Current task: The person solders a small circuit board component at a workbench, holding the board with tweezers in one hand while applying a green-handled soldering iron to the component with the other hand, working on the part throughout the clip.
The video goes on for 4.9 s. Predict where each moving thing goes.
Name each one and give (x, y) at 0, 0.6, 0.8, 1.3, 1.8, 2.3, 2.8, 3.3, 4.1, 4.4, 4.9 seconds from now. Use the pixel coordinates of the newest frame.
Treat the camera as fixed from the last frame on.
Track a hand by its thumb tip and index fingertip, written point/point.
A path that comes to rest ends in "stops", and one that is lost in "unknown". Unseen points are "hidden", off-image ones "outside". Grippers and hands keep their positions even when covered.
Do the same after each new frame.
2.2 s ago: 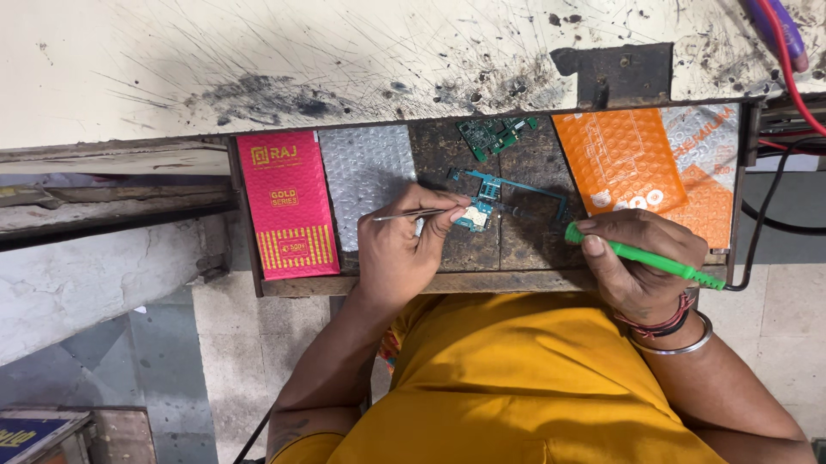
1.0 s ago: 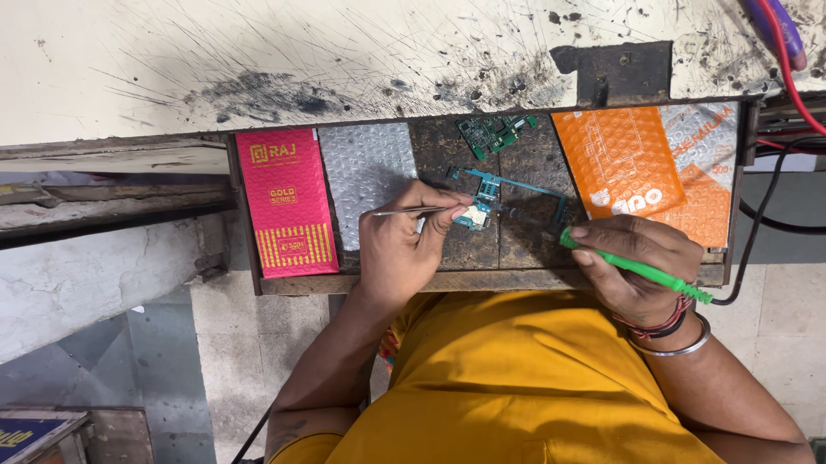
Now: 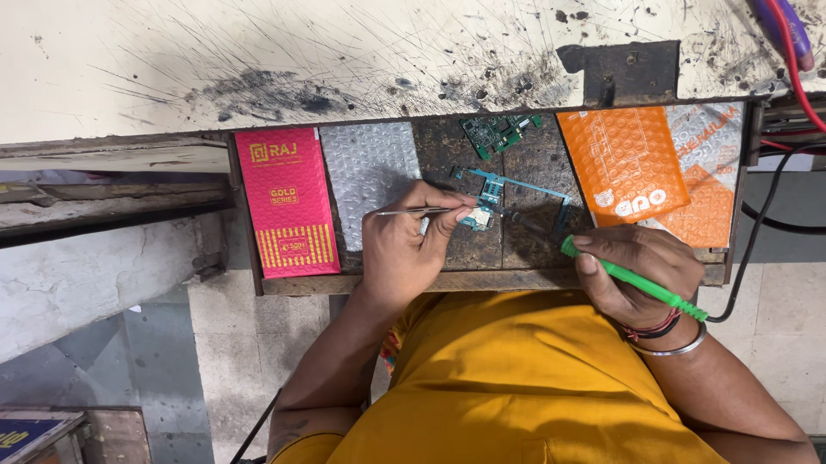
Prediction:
green-handled soldering iron: (608, 267) (611, 269) (609, 273) (608, 270) (614, 261) (618, 256) (621, 260) (622, 257) (619, 265) (617, 266) (612, 266)
right hand: (580, 246)/(590, 246) (582, 247)/(590, 245) (580, 250)/(587, 243) (579, 249)/(587, 244) (587, 241)/(595, 239) (593, 236)/(596, 233) (595, 238)/(599, 237) (595, 237)/(601, 235) (592, 243)/(597, 241) (588, 244)/(594, 241) (582, 245)/(585, 236)

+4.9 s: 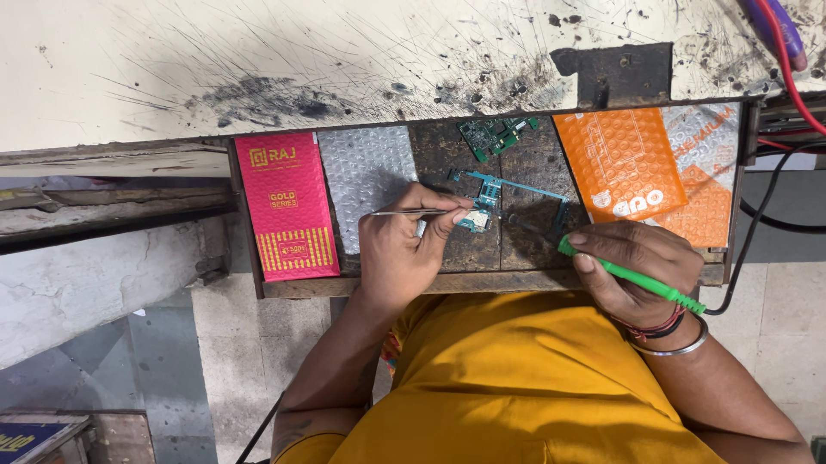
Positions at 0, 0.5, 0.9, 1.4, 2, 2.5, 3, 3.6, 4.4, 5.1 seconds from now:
green-handled soldering iron: (607, 266) (606, 264) (604, 268) (601, 273) (600, 270) (601, 271) (596, 273) (589, 285) stops
right hand: (577, 245)/(580, 237) (576, 245)/(581, 236) (569, 251)/(575, 237) (562, 261)/(571, 243) (566, 255)/(572, 239) (568, 253)/(578, 244) (564, 256)/(573, 244) (562, 262)/(561, 253) stops

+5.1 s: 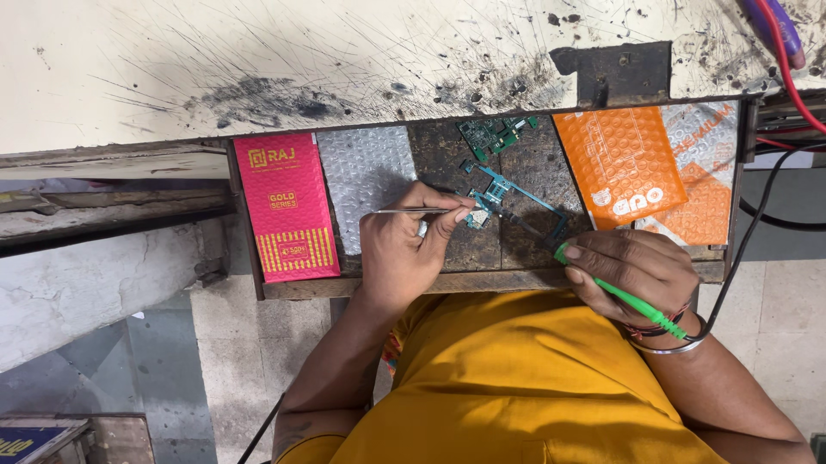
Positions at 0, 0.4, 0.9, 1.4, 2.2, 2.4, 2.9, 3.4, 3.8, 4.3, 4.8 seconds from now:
green-handled soldering iron: (596, 280) (591, 282) (585, 289) (595, 282) (601, 272) (603, 269) (606, 267) (594, 280) (573, 295) (566, 301) (576, 297)
right hand: (568, 259)/(571, 249) (567, 259)/(568, 252) (560, 265)/(559, 258) (567, 263)/(570, 251) (567, 257)/(572, 244) (569, 251)/(574, 241) (573, 250)/(581, 242) (566, 260)/(568, 251) (551, 271)/(550, 264) (548, 286)/(548, 272) (552, 278)/(553, 268)

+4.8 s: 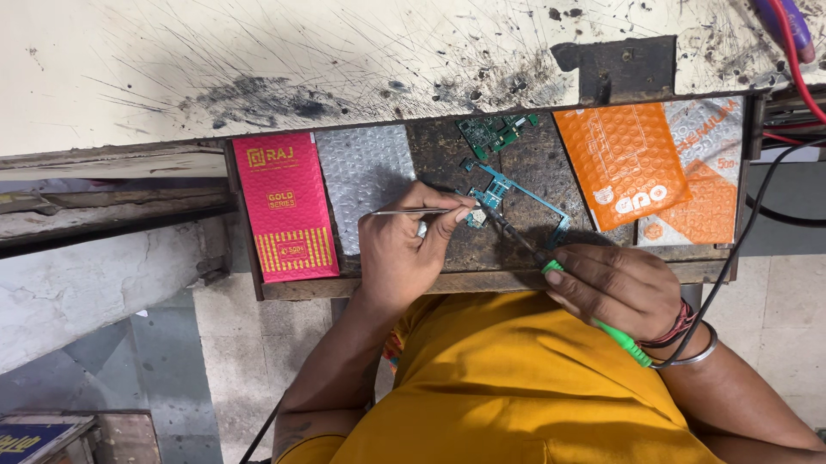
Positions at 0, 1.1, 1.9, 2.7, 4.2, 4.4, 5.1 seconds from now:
green-handled soldering iron: (574, 300) (566, 302) (580, 294) (589, 288) (600, 263) stops
right hand: (550, 280)/(551, 270) (547, 280)/(547, 272) (553, 280)/(556, 267) (561, 277)/(564, 262) (568, 239)/(580, 241) stops

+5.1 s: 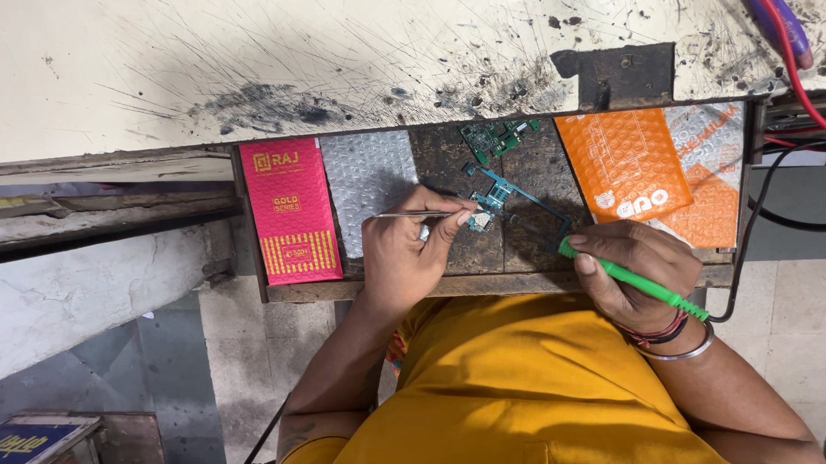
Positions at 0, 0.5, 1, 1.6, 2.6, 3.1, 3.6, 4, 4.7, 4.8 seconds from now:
green-handled soldering iron: (607, 268) (606, 267) (610, 268) (609, 272) (613, 273) (624, 278) (621, 284) (619, 298) (627, 304) (631, 306)
metal tweezers: (430, 214) (428, 213) (431, 215) (432, 215) (435, 215) (445, 221) (454, 227) (451, 232) (442, 235) (441, 236)
left hand: (466, 209)/(453, 212) (465, 208)/(452, 211) (468, 209)/(453, 214) (471, 211)/(457, 211) (473, 216)/(462, 216) (483, 225)/(469, 218) (482, 232)/(467, 227) (489, 239)/(466, 234) (484, 244)/(467, 235) (484, 245)/(467, 235)
right hand: (576, 245)/(586, 244) (572, 245)/(582, 244) (578, 248)/(586, 245) (575, 253)/(587, 247) (584, 254)/(589, 249) (596, 258)/(598, 253) (590, 267)/(594, 259) (591, 284)/(596, 277) (591, 291)/(602, 274) (595, 291)/(606, 278)

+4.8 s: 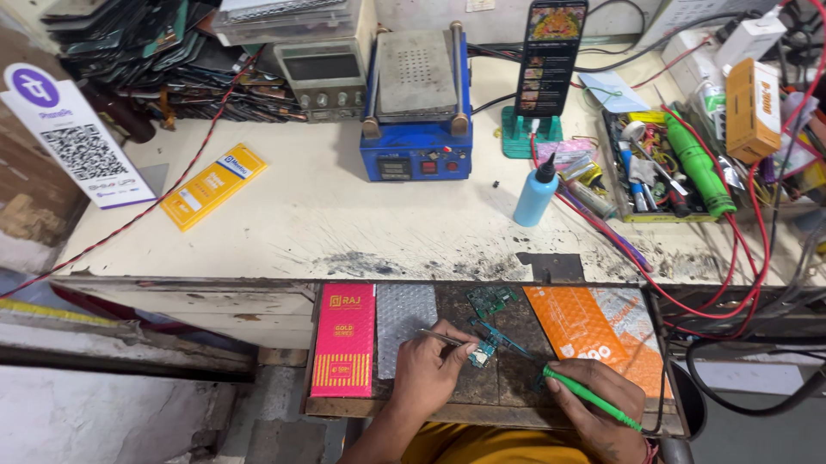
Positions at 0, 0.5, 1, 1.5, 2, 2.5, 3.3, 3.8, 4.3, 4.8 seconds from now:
right hand: (551, 379)/(556, 367) (567, 375)/(569, 364) (571, 376)/(571, 366) (570, 375)/(570, 367) (570, 376)/(570, 368) (565, 381)/(568, 382) (552, 367)/(557, 367) (549, 369)/(553, 365) stops

